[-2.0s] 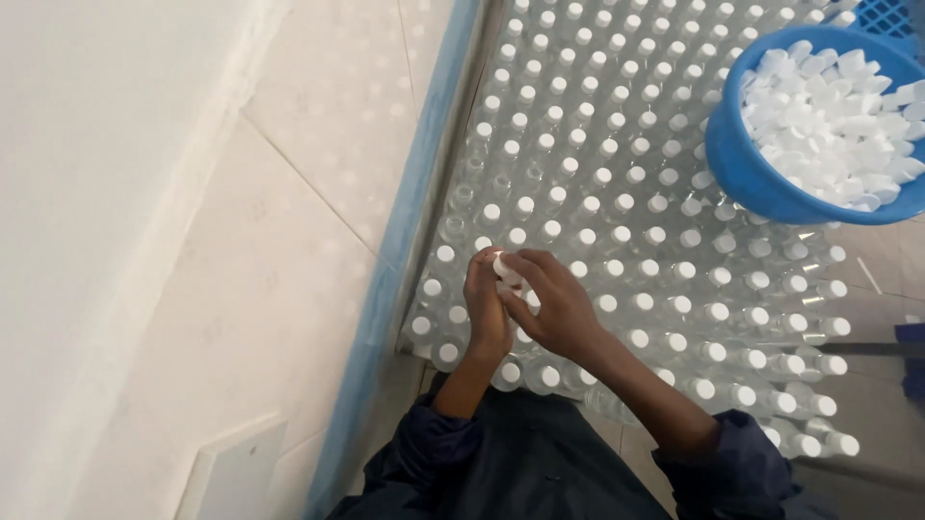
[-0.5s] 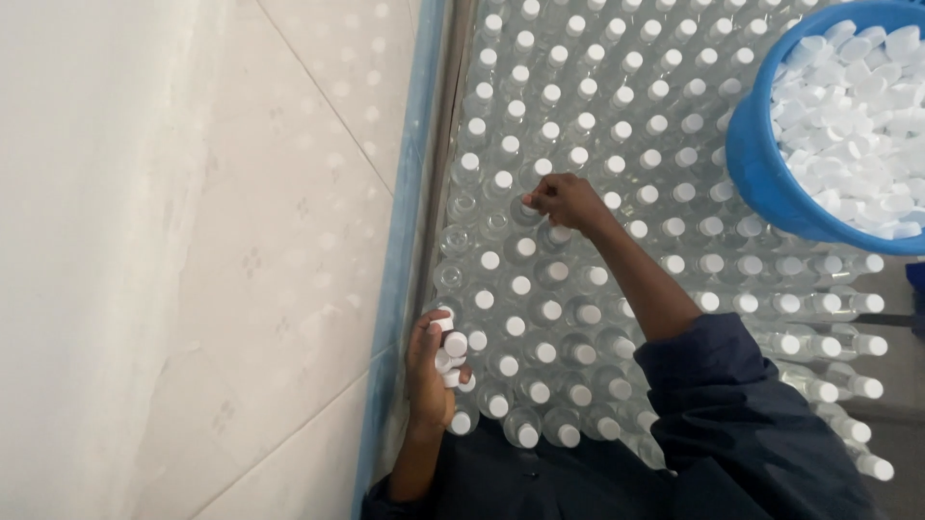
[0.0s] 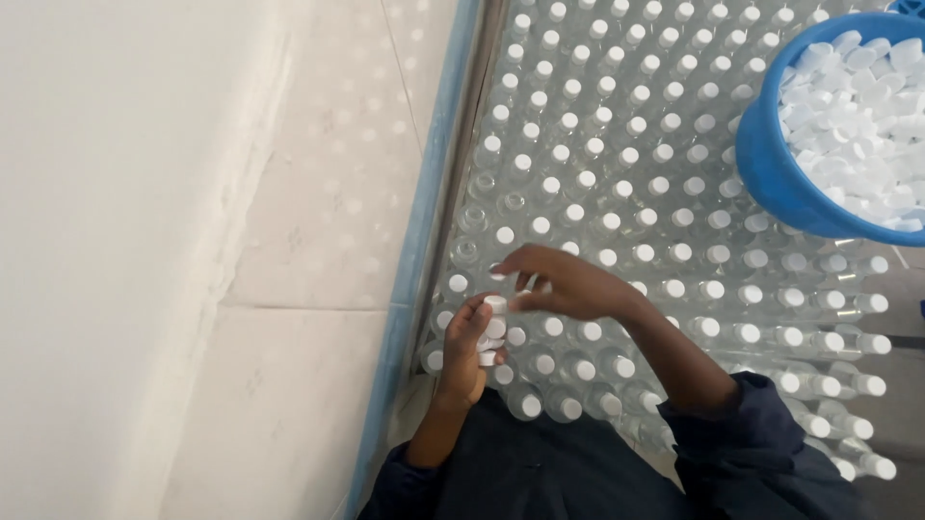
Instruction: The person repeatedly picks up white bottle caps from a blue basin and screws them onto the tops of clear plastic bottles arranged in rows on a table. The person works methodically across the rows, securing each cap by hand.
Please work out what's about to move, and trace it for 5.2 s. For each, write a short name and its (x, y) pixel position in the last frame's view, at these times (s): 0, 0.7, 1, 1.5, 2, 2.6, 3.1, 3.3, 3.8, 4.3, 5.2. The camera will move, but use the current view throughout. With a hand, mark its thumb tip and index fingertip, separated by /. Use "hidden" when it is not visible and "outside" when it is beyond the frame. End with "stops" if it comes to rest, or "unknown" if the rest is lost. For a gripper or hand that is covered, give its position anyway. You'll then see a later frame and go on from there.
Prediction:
handful of white caps: (491, 338) (475, 329) (472, 329) (468, 324) (481, 324) (466, 334) (467, 331) (468, 331) (468, 331) (466, 333) (475, 334)
white bottle cap: (496, 305) (513, 196) (514, 191) (511, 193) (518, 191) hidden hidden hidden hidden hidden hidden
white bottle cap: hidden hidden hidden hidden (483, 307) (489, 213) (478, 174) stops
left hand: (487, 303)/(495, 296) (470, 298)/(480, 292) (469, 298)/(477, 293) (463, 290)/(472, 288) (471, 296)/(481, 298) (451, 295)/(462, 288) (452, 295)/(462, 292) (454, 294)/(463, 292) (456, 293)/(465, 292) (456, 294)/(464, 293) (466, 298)/(474, 296)
right hand: (510, 296)/(497, 262) (507, 208)/(506, 187) (508, 187)/(516, 172) (506, 185)/(515, 194) (511, 194)/(518, 186) (491, 222)/(486, 197) (479, 176)/(473, 164) (479, 165)/(475, 160) (475, 167)/(477, 163) (476, 166)/(483, 168) (479, 174)/(485, 177)

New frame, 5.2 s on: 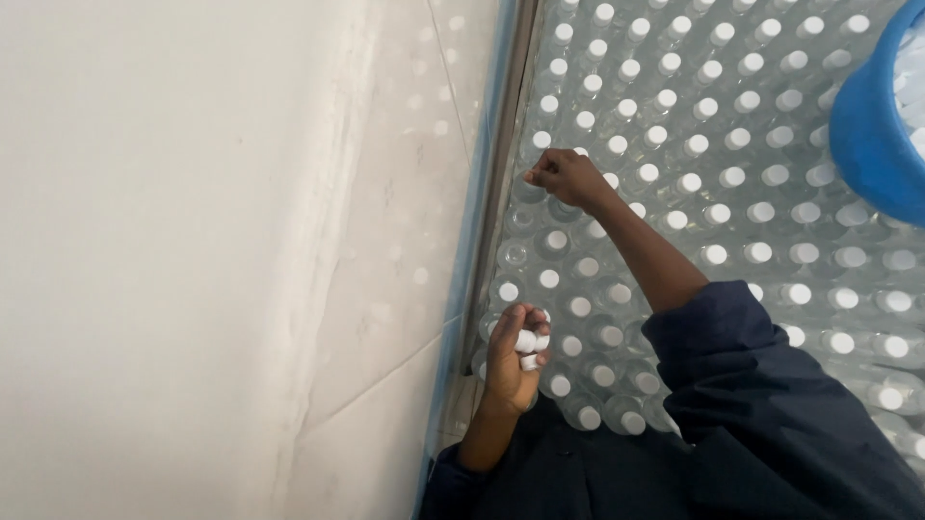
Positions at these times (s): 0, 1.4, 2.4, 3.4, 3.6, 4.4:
handful of white caps: (530, 348) (531, 353) (513, 242) hidden hidden hidden
left hand: (520, 311)/(529, 308) (497, 320)/(530, 335) (528, 231)/(522, 226) (509, 207)/(519, 215) (521, 203)/(522, 222) (526, 258)/(511, 229)
right hand: (530, 174)/(536, 177) (525, 255)/(525, 230) (535, 215)/(532, 208) (518, 206)/(519, 206) (517, 209)/(521, 207) (522, 209)/(522, 198)

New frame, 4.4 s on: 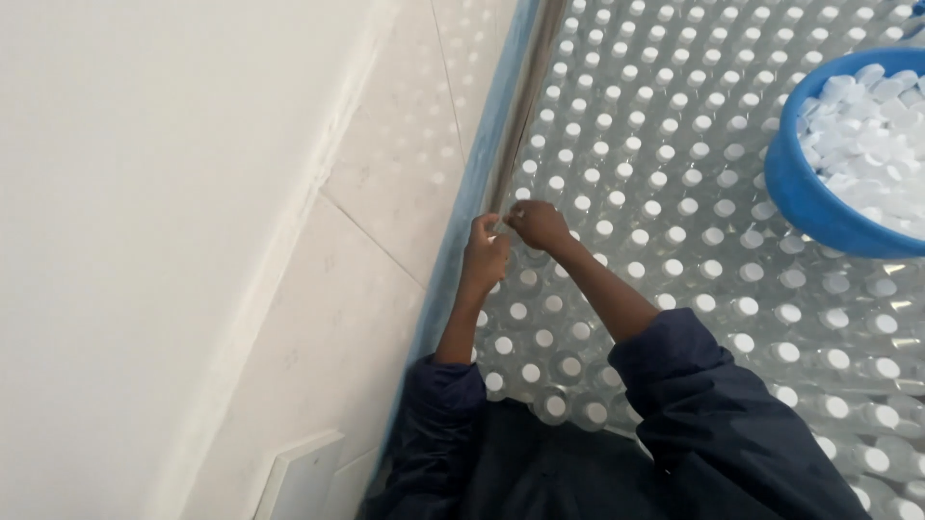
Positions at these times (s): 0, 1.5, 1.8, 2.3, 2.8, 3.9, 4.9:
handful of white caps: hidden hidden hidden hidden hidden (543, 384) outside
left hand: (505, 240)/(497, 222) (493, 253)/(494, 251) (496, 250)/(496, 248) (499, 255)/(500, 253) (508, 237)/(500, 252) (544, 372)/(535, 359) outside
right hand: (510, 215)/(512, 209) (499, 240)/(504, 246) (501, 242)/(509, 248) (499, 249)/(504, 248) (500, 251)/(504, 248) outside outside

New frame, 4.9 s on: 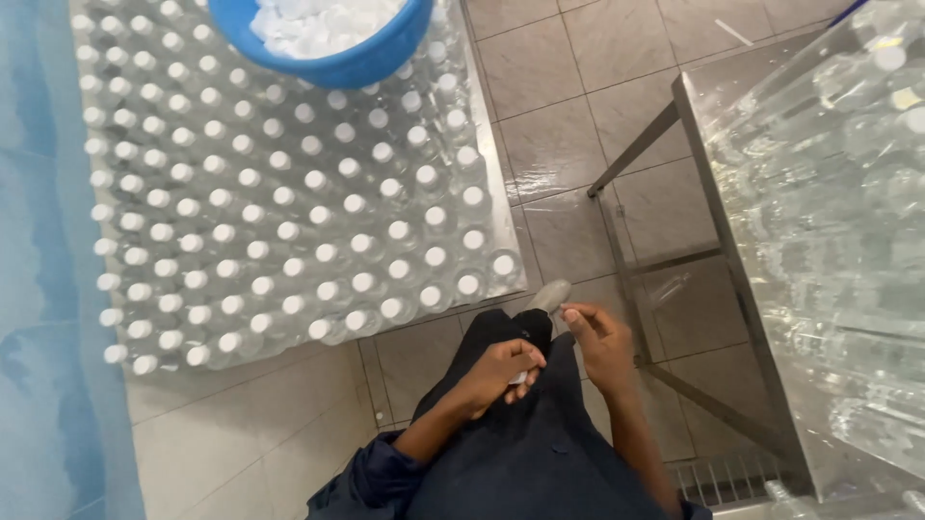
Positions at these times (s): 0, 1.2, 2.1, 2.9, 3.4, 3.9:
blue basin of white caps: (324, 20) hidden hidden outside outside outside
handful of white caps: (517, 377) (657, 304) (427, 357) hidden hidden hidden
left hand: (541, 356)/(546, 361) (673, 292)/(674, 289) (431, 345)/(426, 334) outside (410, 202)/(373, 196) unknown
right hand: (571, 308)/(564, 307) (673, 246)/(667, 251) (537, 125)/(545, 109) outside outside outside

